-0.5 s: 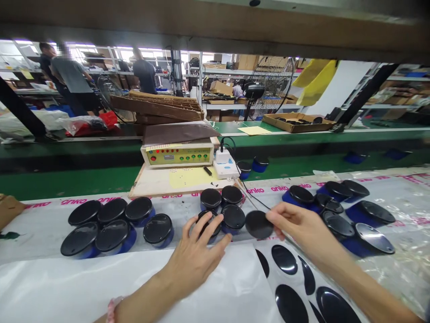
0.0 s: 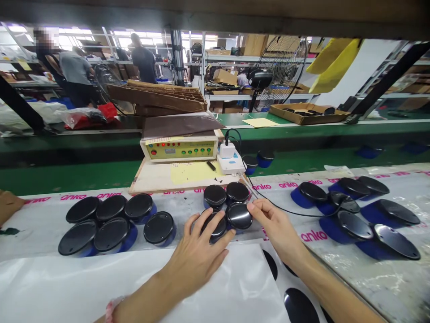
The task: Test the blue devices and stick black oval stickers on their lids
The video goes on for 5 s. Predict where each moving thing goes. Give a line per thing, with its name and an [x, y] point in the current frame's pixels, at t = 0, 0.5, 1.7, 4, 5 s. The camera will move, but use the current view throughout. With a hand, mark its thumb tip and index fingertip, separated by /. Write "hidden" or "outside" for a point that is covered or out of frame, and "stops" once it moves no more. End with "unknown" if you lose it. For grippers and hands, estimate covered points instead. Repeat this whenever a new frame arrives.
blue device with black lid: [213, 227] [214, 227] [213, 225] hidden outside
blue device with black lid: [214, 196] [214, 196] [214, 196] hidden outside
blue device with black lid: [237, 193] [237, 193] [237, 193] hidden outside
left hand: [224, 249]/[234, 232] [223, 247]/[234, 232] [218, 239]/[221, 214] unknown
right hand: [249, 203]/[251, 215] [247, 202]/[251, 215] [235, 229]/[234, 201] unknown

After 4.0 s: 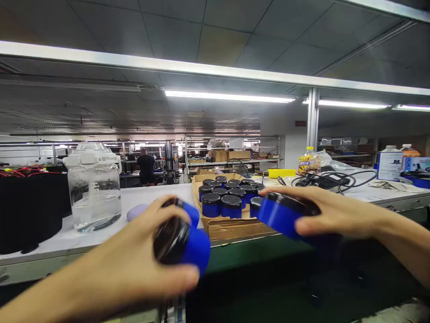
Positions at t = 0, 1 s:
blue device with black lid: [183, 246] [219, 201]
blue device with black lid: [310, 220] [249, 203]
blue device with black lid: [183, 212] [224, 189]
blue device with black lid: [279, 214] [246, 188]
left hand: [189, 267]/[187, 227] [238, 212]/[221, 188]
right hand: [291, 230]/[262, 196] [245, 214]/[240, 193]

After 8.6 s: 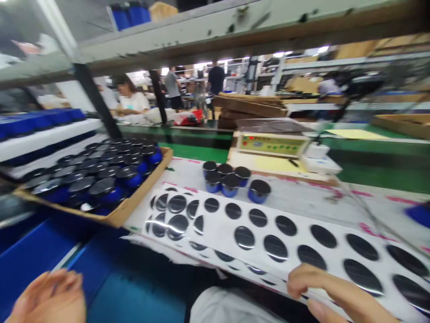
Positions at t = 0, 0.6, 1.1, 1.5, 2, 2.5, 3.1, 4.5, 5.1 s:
blue device with black lid: [259, 191] [259, 191] [259, 191] [259, 191] [264, 196] [265, 198] [265, 198] [264, 195] [264, 195]
black oval sticker: hidden [308, 263] [292, 230] [281, 209] [270, 188] [267, 192] stops
black oval sticker: hidden hidden hidden hidden hidden hidden hidden [299, 199] [240, 177]
white sheet of black stickers: [296, 247] [290, 264] [257, 235] stops

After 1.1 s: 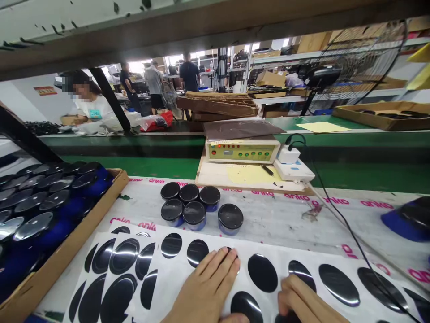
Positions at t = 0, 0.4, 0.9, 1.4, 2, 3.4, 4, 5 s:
blue device with black lid: [230, 219] [230, 219] [234, 224] [235, 226] [235, 226] [234, 221] stops
black oval sticker: [266, 276] [252, 246] [239, 216] [236, 221] stops
black oval sticker: hidden hidden hidden hidden hidden [266, 254] [200, 209] [196, 216]
left hand: [240, 313]/[243, 262] [235, 262]/[218, 214] [244, 238]/[235, 207] [243, 237]/[235, 206] [244, 235]/[235, 207] [232, 235]/[220, 210] [202, 223]/[193, 205] [202, 221]/[192, 205]

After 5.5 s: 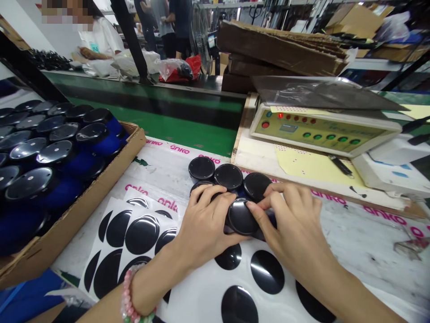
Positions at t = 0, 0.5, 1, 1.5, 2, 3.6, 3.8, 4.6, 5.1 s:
black oval sticker: [267, 271] [298, 284] [340, 301] [265, 179] [260, 189] hidden [259, 186] stops
black oval sticker: hidden hidden hidden hidden hidden outside outside [381, 250] [204, 197]
left hand: [250, 226]/[238, 198] [246, 226]/[261, 210] [246, 227]/[263, 212] [262, 201]/[260, 174] [263, 200]/[259, 176] [307, 253]/[315, 212] outside/[323, 299] [218, 231]/[209, 218] [209, 220]/[202, 189]

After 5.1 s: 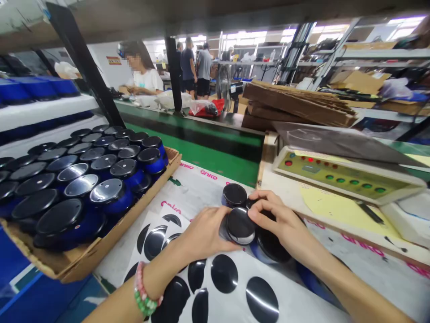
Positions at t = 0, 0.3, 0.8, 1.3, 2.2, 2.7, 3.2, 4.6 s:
black oval sticker: hidden hidden hidden hidden hidden outside [374, 312] [260, 206]
left hand: [243, 248]/[235, 216] [242, 246]/[235, 216] [241, 244]/[234, 217] [240, 244]/[236, 216] [244, 265]/[234, 207] [241, 257]/[234, 206] [244, 246]/[237, 202] [257, 227]/[255, 195]

